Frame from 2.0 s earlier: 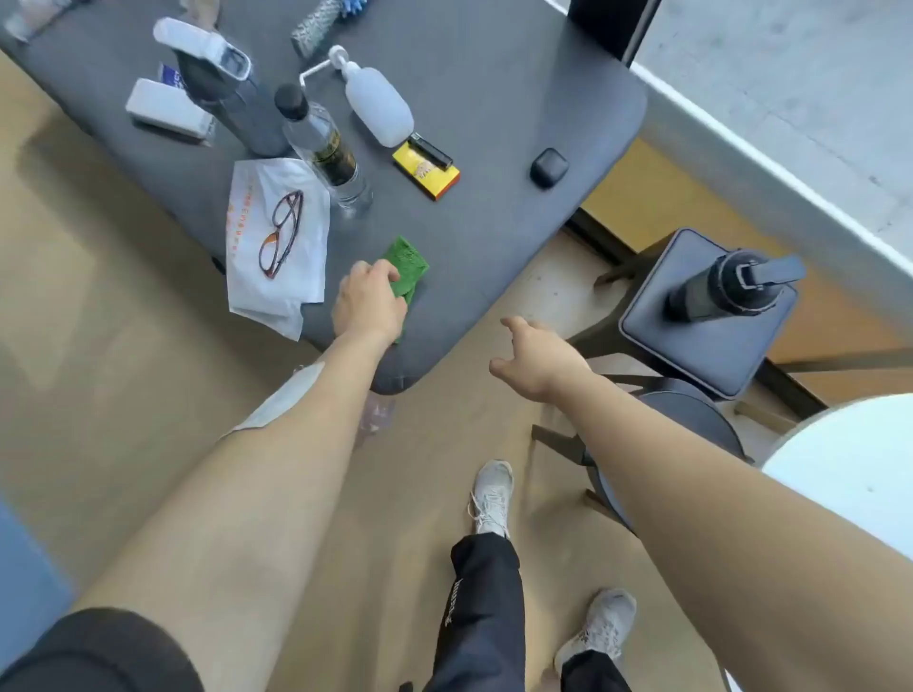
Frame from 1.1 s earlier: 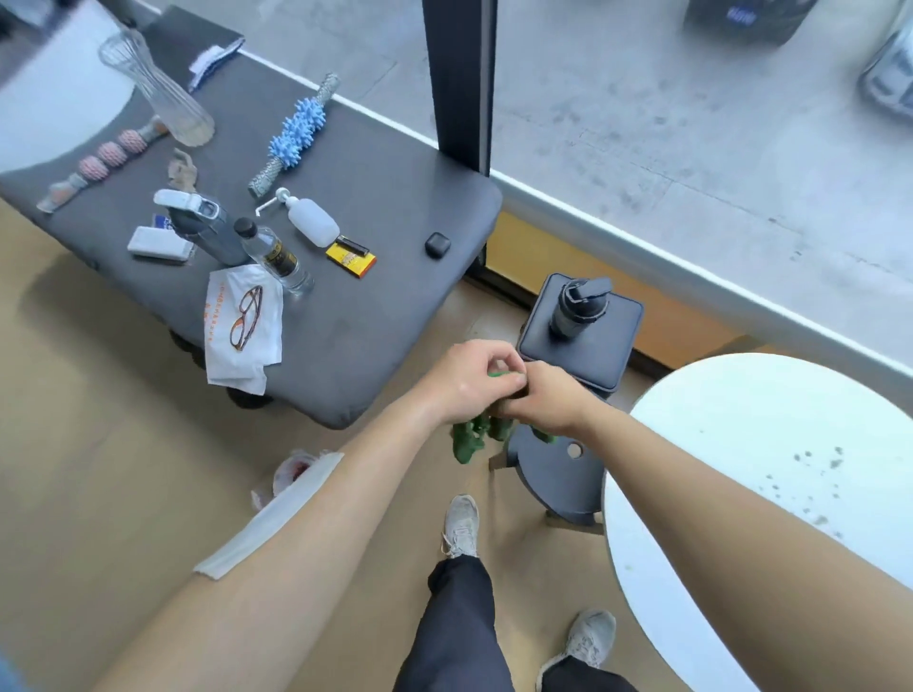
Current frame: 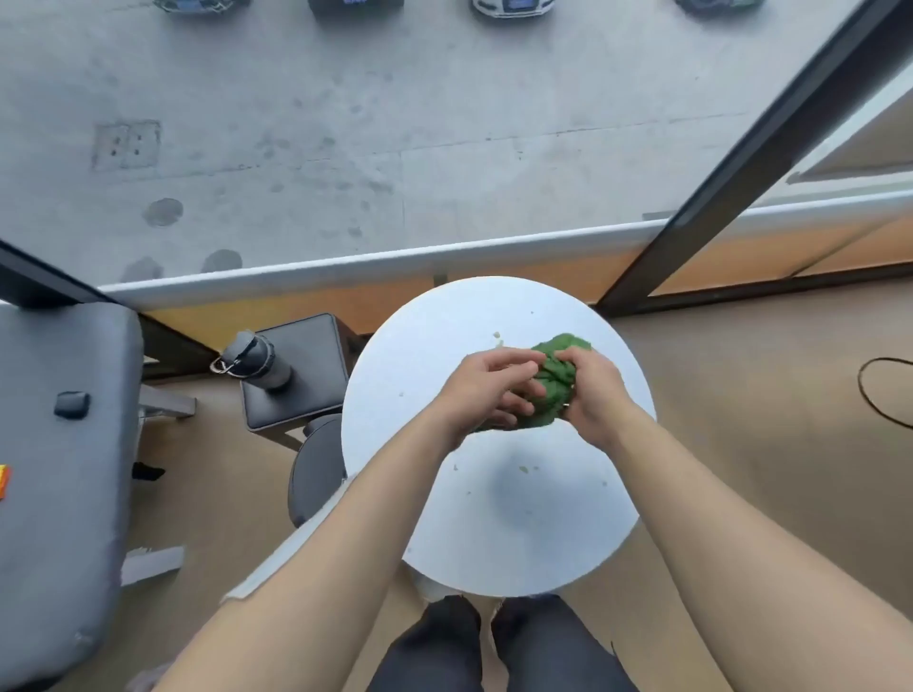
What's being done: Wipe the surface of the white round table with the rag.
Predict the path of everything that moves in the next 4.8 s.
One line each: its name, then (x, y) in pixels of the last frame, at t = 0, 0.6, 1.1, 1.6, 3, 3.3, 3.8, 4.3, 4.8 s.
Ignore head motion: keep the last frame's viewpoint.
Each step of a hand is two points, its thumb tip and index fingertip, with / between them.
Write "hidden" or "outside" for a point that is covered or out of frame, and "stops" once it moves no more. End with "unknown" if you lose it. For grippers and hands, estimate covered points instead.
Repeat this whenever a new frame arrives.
green cloth rag: (551, 380) (530, 313) (459, 320) (503, 342) (483, 318) (459, 382) (513, 366) (468, 475) (614, 413)
left hand: (530, 365)/(541, 367) (432, 331)/(440, 332) (390, 365)/(390, 361) (379, 381)/(379, 374) (363, 425)/(366, 420) (370, 430)/(372, 426) (396, 436)/(399, 433) (401, 464)/(403, 459) (499, 463)/(502, 459)
right hand: (555, 356)/(544, 353) (534, 301)/(543, 291) (429, 359)/(428, 327) (463, 352)/(484, 325) (455, 346)/(463, 313) (425, 415)/(435, 379) (486, 394)/(494, 360) (444, 537)/(436, 491) (581, 444)/(592, 407)

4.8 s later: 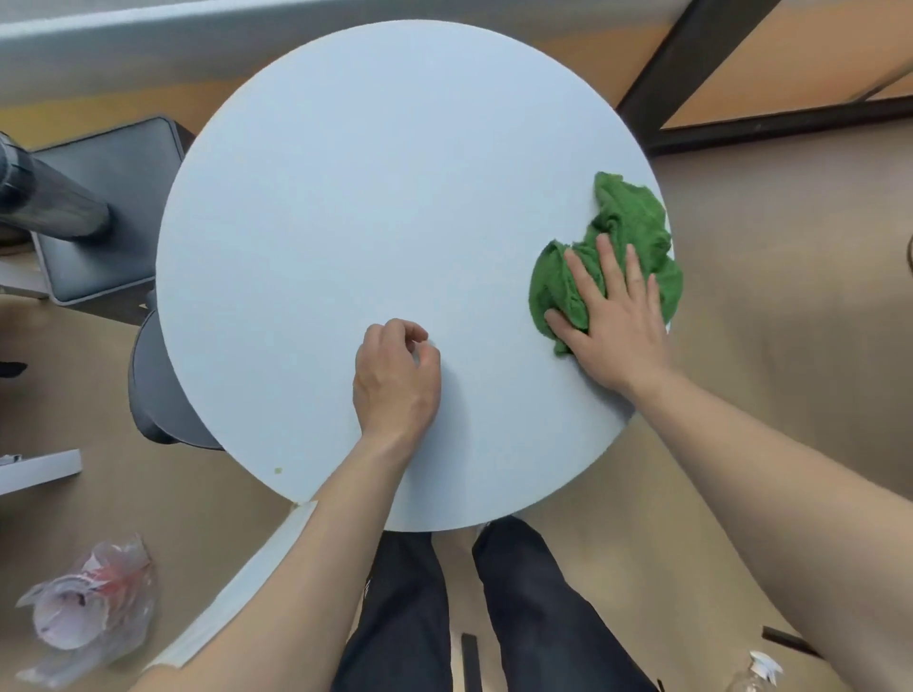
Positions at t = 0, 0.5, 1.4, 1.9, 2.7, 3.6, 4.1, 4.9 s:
green cloth rag: (609, 261) (498, 280) (282, 352) (276, 421) (217, 313) (530, 84) (517, 100) (517, 165)
left hand: (416, 343)/(422, 338) (408, 326)/(412, 320) (185, 386)/(194, 377) (136, 428)/(143, 419) (108, 350)/(117, 338) (381, 187)/(387, 177) (359, 233)/(365, 220) (335, 287)/(345, 276)
right hand: (552, 313)/(575, 254) (464, 346)/(453, 281) (255, 444)/(221, 385) (290, 513)/(236, 467) (196, 409)/(169, 341) (504, 120)/(525, 47) (449, 145)/(487, 76) (478, 223)/(488, 156)

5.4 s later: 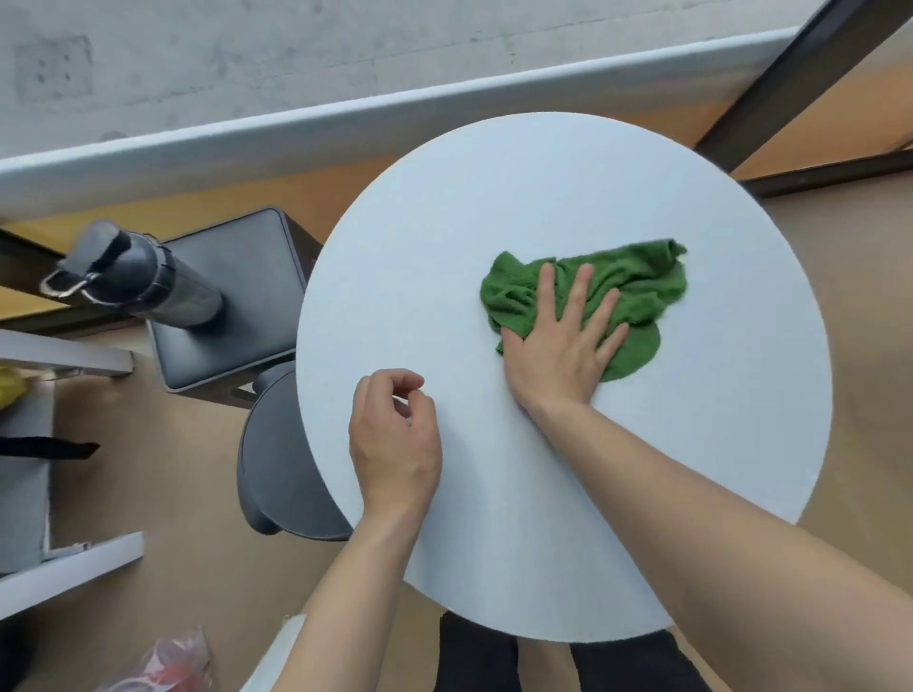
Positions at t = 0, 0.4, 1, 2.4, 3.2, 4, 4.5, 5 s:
green cloth rag: (585, 302) (340, 376) (780, 319) (753, 438) (777, 399) (773, 260) (750, 220) (714, 185)
left hand: (409, 392)/(421, 383) (299, 482)/(304, 468) (600, 489)/(614, 477) (603, 530)/(609, 513) (710, 471)/(714, 439) (738, 367)/(740, 329) (676, 259)/(667, 255) (623, 225)/(633, 222)
right hand: (505, 325)/(554, 266) (312, 475)/(290, 429) (730, 373)/(758, 304) (684, 504)/(727, 428) (743, 440)/(825, 384) (771, 274)/(788, 272) (760, 236)/(762, 239) (726, 198)/(729, 204)

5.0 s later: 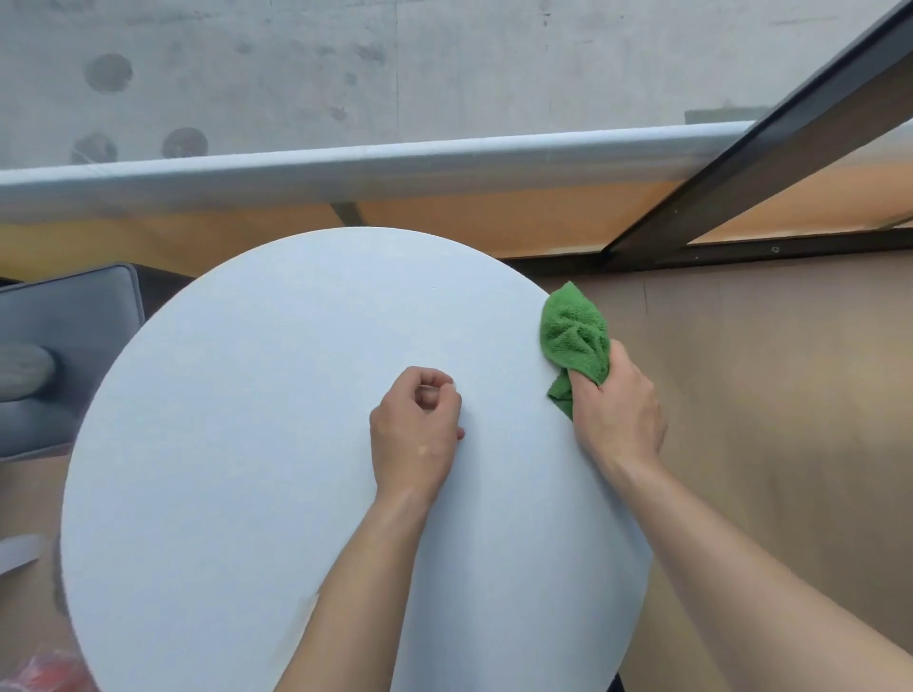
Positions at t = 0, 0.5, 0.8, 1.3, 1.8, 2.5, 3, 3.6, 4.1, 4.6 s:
green cloth rag: (573, 338) (349, 229) (460, 251) (258, 243) (135, 307) (243, 237) (110, 339) (43, 485) (66, 637) (109, 665)
left hand: (443, 389)/(453, 389) (379, 373)/(385, 371) (382, 373)/(388, 371) (364, 374)/(373, 368) (178, 412)/(191, 417) (178, 412)/(192, 419) (73, 557)/(84, 569) (0, 662)/(16, 654) (23, 610)/(34, 608) (57, 625)/(52, 629)
right hand: (579, 361)/(589, 360) (346, 244)/(374, 225) (467, 270)/(496, 272) (259, 250)/(285, 235) (113, 315)/(164, 306) (224, 243)/(265, 245) (90, 351)/(140, 343) (21, 511)/(86, 474) outside/(65, 659) (193, 587)/(173, 544)

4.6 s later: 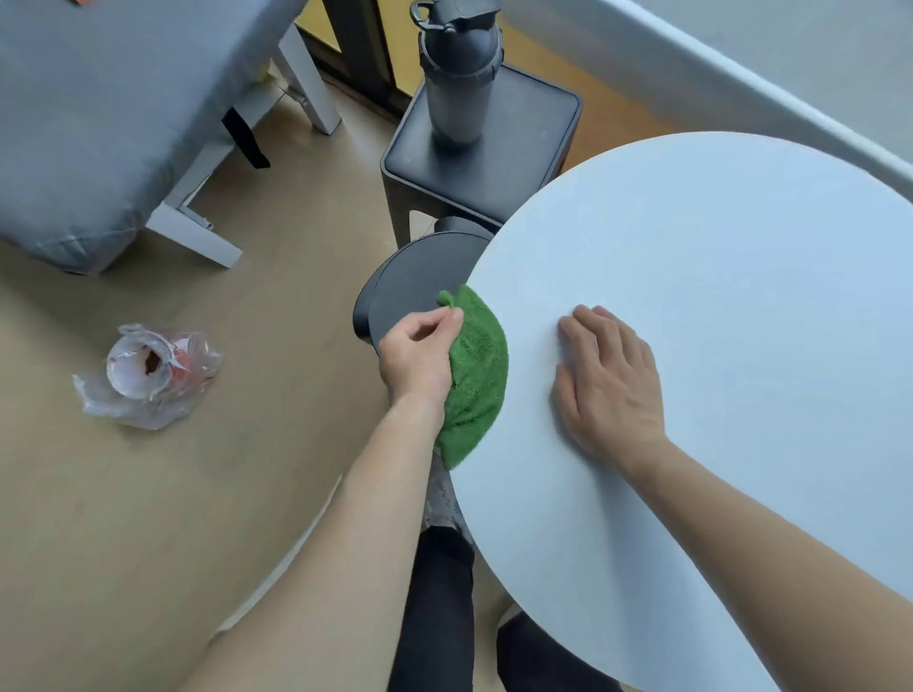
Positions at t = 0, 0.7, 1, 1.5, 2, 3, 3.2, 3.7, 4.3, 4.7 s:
green cloth rag: (471, 374) (506, 551) (519, 570) (642, 691) outside (868, 628) (893, 652) (899, 614) (904, 595) (863, 613)
left hand: (460, 316)/(455, 316) (465, 501)/(460, 505) (468, 507)/(466, 521) (555, 624)/(558, 647) (727, 685)/outside (874, 625)/(885, 617) (844, 576)/(826, 525) (806, 577)/(809, 525) (802, 564)/(802, 532) (834, 504)/(839, 493)
right hand: (570, 367)/(571, 324) (588, 398)/(602, 365) (655, 498)/(662, 449) (668, 511)/(667, 459) (774, 553)/(747, 503) outside/(891, 625) outside outside outside outside

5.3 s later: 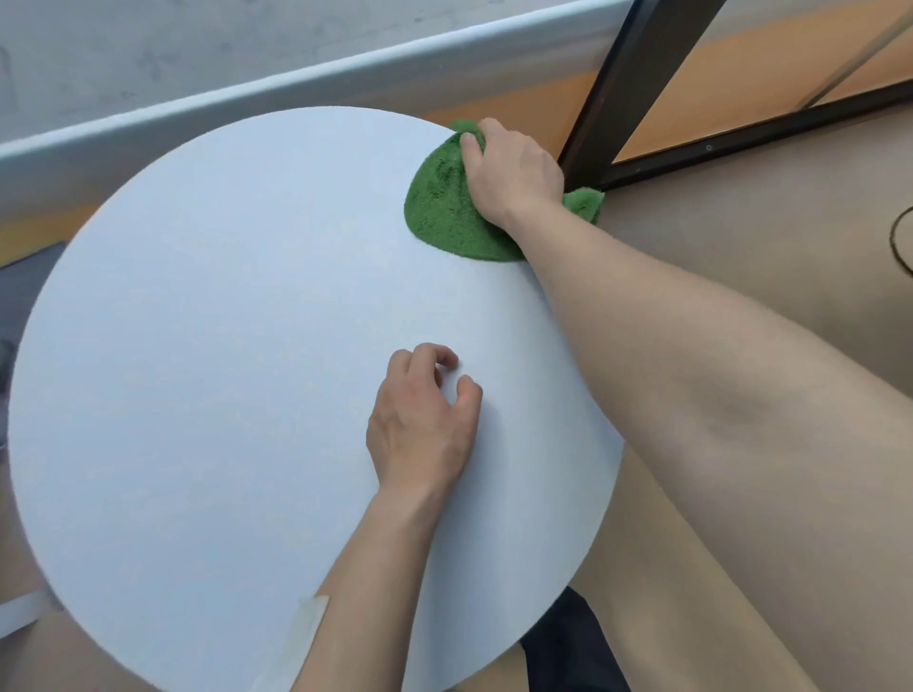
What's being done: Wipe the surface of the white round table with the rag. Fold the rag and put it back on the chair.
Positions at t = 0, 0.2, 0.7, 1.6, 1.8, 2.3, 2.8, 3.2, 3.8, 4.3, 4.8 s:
green cloth rag: (464, 207) (560, 323) (431, 624) outside outside hidden (274, 512) (273, 486) (313, 450) (385, 435) (389, 394)
left hand: (457, 375)/(452, 362) (459, 380)/(453, 363) (342, 555)/(350, 507) unknown
right hand: (478, 130)/(487, 146) (612, 278)/(609, 297) (477, 649)/(478, 663) outside outside unknown

